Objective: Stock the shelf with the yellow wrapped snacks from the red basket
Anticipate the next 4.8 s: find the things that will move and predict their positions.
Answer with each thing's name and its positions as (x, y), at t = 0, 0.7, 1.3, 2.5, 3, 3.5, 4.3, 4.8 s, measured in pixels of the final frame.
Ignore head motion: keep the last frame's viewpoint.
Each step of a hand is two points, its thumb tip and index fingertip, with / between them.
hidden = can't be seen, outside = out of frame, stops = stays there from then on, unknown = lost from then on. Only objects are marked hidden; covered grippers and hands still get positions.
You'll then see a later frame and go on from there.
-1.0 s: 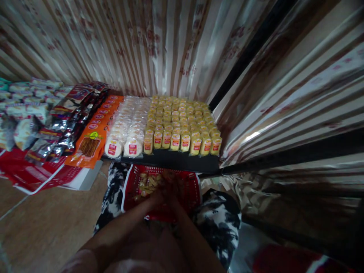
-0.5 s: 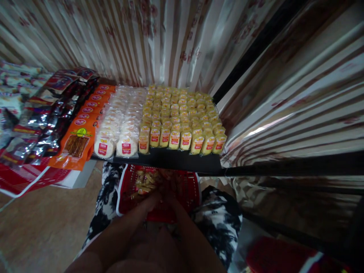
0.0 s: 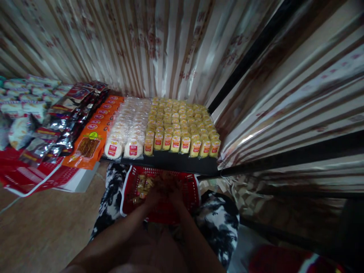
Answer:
yellow wrapped snack with red label: hidden (166, 187) (166, 186) (190, 153) (186, 149) stops
left hand: (162, 191)/(166, 190) (165, 191)/(165, 190) (162, 187)/(163, 187) (186, 164)/(189, 159) (184, 161)/(188, 157) (187, 164)/(191, 158) (185, 165)/(190, 161) (163, 189)/(167, 190)
right hand: (169, 191)/(165, 182) (172, 191)/(168, 184) (175, 194)/(170, 183) (191, 162)/(193, 157) (189, 160)/(188, 157) (190, 162)/(189, 155) (192, 165)/(188, 156) (171, 183)/(166, 181)

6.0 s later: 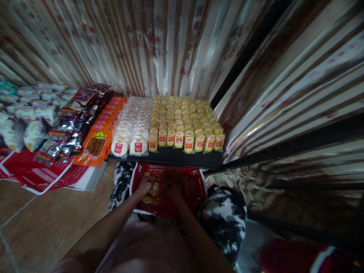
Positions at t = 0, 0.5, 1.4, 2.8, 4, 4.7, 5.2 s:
yellow wrapped snack with red label: hidden (169, 183) (181, 155) (182, 146) stops
left hand: (153, 182)/(157, 180) (161, 181)/(165, 172) (176, 149)/(182, 142) (178, 151)/(182, 151) (175, 156)/(181, 152) (169, 140)/(172, 128) (186, 142)/(184, 127)
right hand: (167, 186)/(164, 184) (175, 186)/(173, 182) (185, 163)/(184, 153) (193, 155)/(193, 145) (195, 157)/(191, 151) (185, 132)/(188, 121) (169, 108)/(170, 103)

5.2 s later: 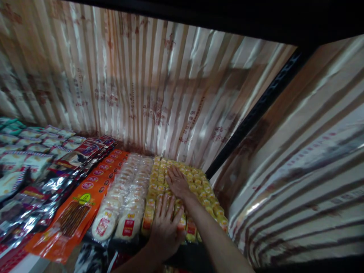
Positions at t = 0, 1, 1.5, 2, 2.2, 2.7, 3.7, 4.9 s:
left hand: (186, 229)/(184, 207) (172, 231)/(170, 210) (169, 224)/(169, 206) (169, 222)/(170, 205) (169, 222)/(169, 204) (170, 222)/(170, 205) (165, 223)/(165, 206) (159, 225)/(160, 207)

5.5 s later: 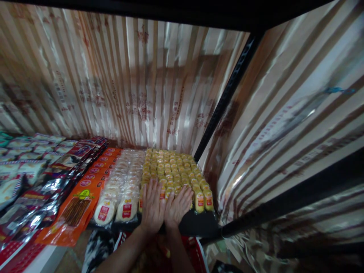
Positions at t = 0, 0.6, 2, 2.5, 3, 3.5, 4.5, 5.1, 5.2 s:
left hand: (160, 198)/(161, 183) (173, 170)/(168, 163) (182, 167)/(176, 160) (188, 170)/(182, 163) (189, 168)/(182, 161) (190, 172)/(188, 164) (176, 204)/(184, 193) (200, 209)/(205, 199) (200, 207)/(205, 198)
right hand: (174, 194)/(187, 187) (174, 194)/(186, 186) (173, 194)/(186, 187) (173, 195)/(186, 187) (173, 194)/(186, 187) (174, 194)/(187, 188) (202, 201)/(208, 191) (207, 202)/(210, 194) (208, 201)/(210, 194)

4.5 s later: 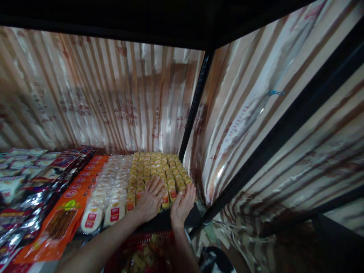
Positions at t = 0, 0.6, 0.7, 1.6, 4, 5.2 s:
left hand: (161, 200)/(167, 189) (182, 202)/(187, 192) (182, 200)/(187, 191) (185, 199)/(189, 190) (182, 198)/(185, 191) (183, 200)/(185, 191)
right hand: (182, 194)/(188, 184) (188, 194)/(192, 187) (189, 194)/(192, 187) (193, 190)/(190, 185) unknown

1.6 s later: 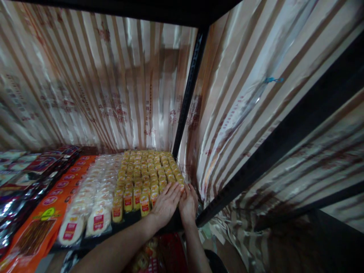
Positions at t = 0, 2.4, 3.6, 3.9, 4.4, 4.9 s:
left hand: (177, 201)/(182, 191) (175, 199)/(178, 192) (175, 201)/(178, 191) (175, 201)/(178, 191) (174, 201)/(179, 191) (165, 167)/(166, 163)

